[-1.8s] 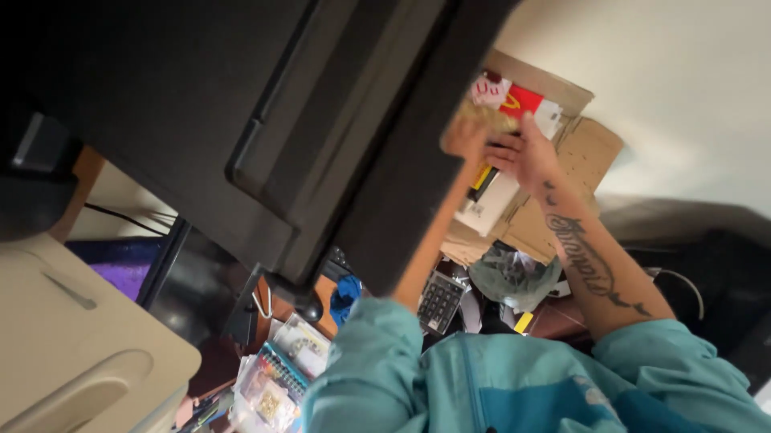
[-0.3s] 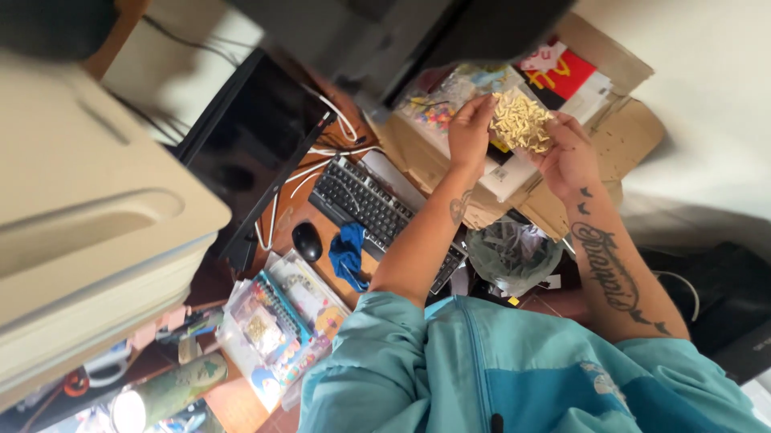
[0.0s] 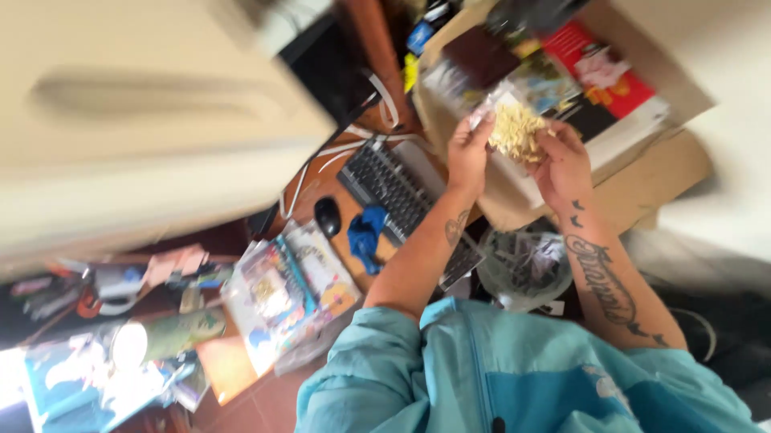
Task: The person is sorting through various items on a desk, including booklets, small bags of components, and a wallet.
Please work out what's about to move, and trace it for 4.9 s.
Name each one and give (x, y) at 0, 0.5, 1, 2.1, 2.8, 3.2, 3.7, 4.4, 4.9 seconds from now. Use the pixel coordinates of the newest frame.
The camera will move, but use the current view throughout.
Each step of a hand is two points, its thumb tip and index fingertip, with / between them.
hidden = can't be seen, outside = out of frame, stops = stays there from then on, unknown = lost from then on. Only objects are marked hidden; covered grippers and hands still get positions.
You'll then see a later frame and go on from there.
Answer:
small clear bag of gold components: (513, 126) (326, 198) (307, 272) (308, 273) (276, 281) stops
large zip bag of beads and black cord: (455, 89) (455, 89) (455, 89) (455, 89) (455, 89) (455, 89) (455, 89) (517, 130) (524, 159)
left hand: (486, 115)/(489, 108) (318, 191)/(331, 179) (324, 263)/(326, 255) (337, 286)/(324, 269) (345, 230)/(343, 223) (477, 198)/(476, 188) (515, 137)/(494, 104) (530, 170)/(537, 152) (498, 141)/(492, 126)
right hand: (542, 132)/(539, 125) (379, 165)/(374, 164) (346, 232)/(344, 236) (354, 254)/(347, 247) (344, 214)/(338, 213) (485, 187)/(478, 179) (545, 145)/(546, 134) (534, 124)/(563, 91) (504, 132)/(534, 104)

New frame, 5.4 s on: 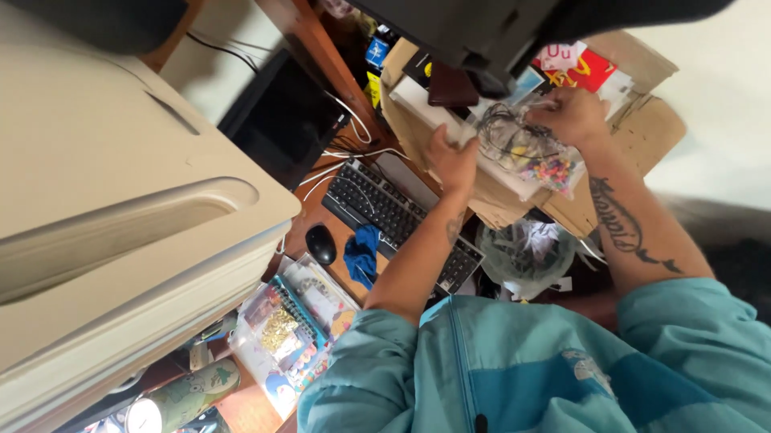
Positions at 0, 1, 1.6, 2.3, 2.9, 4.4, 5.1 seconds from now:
large zip bag of beads and black cord: (524, 147) (372, 136) (280, 257) (265, 288) (271, 280) (317, 242) (331, 243)
left hand: (484, 144)/(448, 121) (390, 171)/(385, 153) (303, 283)/(318, 252) (321, 291)/(309, 284) (321, 292)/(307, 286) (313, 285)/(334, 256) (354, 277)/(326, 278)
right hand: (530, 126)/(550, 108) (427, 125)/(412, 108) (323, 217)/(309, 212) (319, 264)/(302, 257) (323, 264)/(308, 251) (352, 231)/(343, 226) (366, 236)/(356, 212)

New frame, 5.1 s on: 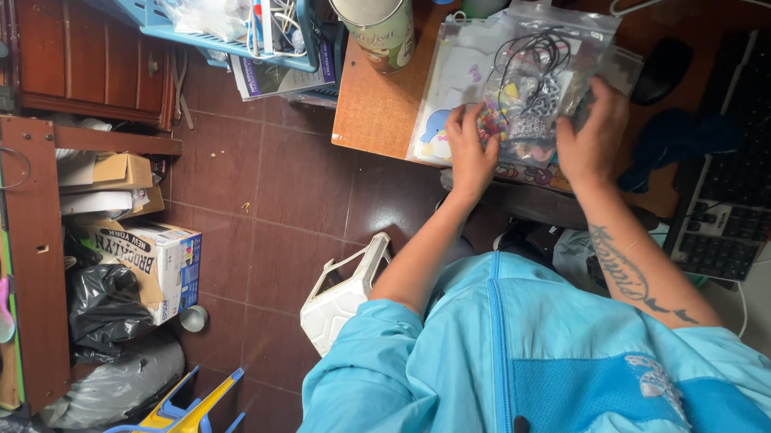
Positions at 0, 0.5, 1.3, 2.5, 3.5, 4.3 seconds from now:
large zip bag of beads and black cord: (540, 87) (531, 90) (511, 122) stops
dark brown wallet: hidden hidden outside outside outside (543, 86)
left hand: (493, 137)/(475, 105) (497, 154)/(509, 123) (585, 172)/(597, 151) outside outside (519, 125)/(504, 85)
right hand: (561, 119)/(594, 85) (540, 137)/(549, 95) (604, 122)/(614, 97) outside outside (550, 118)/(575, 81)

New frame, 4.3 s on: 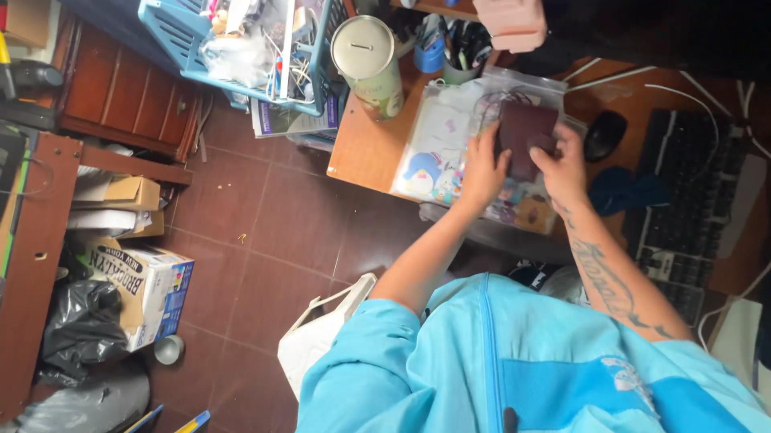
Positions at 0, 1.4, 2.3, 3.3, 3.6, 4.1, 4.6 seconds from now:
dark brown wallet: (526, 137) (487, 59) stops
small clear bag of silver components: outside outside outside outside outside (764, 63) (590, 133)
left hand: (508, 154)/(496, 121) outside outside outside outside (750, 61)/(762, 40) (576, 146)/(577, 127)
right hand: (533, 153)/(552, 126) outside outside outside outside outside (596, 114)/(591, 113)

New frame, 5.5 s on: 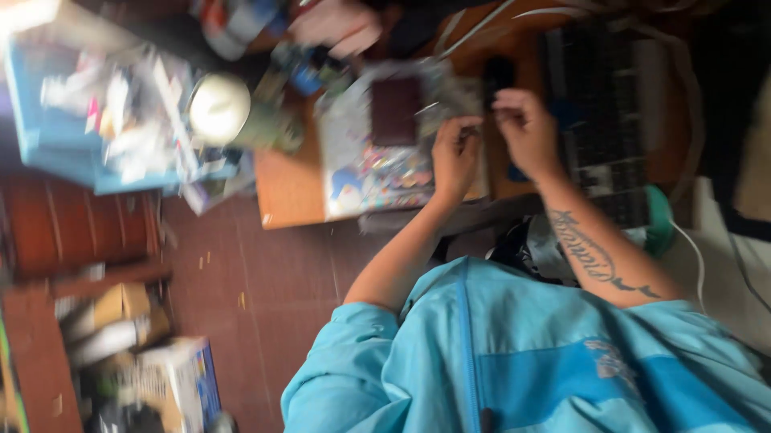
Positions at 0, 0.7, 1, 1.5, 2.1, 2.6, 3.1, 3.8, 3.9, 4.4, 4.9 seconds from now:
left hand: (472, 136)/(480, 121) outside/(764, 172) (766, 156)/outside outside outside outside outside outside outside/(770, 85) outside/(764, 80) outside
right hand: (500, 114)/(500, 94) outside outside outside outside outside outside outside outside outside outside

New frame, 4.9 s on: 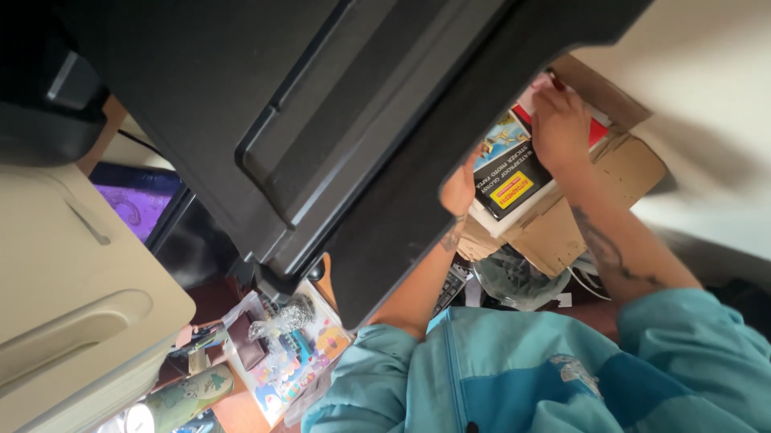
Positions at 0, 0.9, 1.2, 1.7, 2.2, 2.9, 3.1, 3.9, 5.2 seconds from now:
small black clips: (456, 147) (456, 150) hidden hidden hidden hidden hidden (460, 172) (432, 172)
pink Uu letter card: (538, 93) (507, 123) stops
left hand: (443, 139)/(443, 131) (470, 150)/(456, 137) (454, 145)/(457, 135) (459, 143)/(456, 129) (444, 153)/(439, 134) (443, 183)/(435, 152) (433, 156)/(434, 139) (442, 152)/(458, 144) (398, 160)/(430, 138)
right hand: (536, 112)/(533, 96) (543, 148)/(539, 131) (511, 130)/(515, 103) (507, 135)/(514, 109) (481, 142)/(477, 121) (491, 178)/(487, 148) (486, 159)/(487, 133) (460, 155)/(463, 131) (429, 167)/(431, 161)

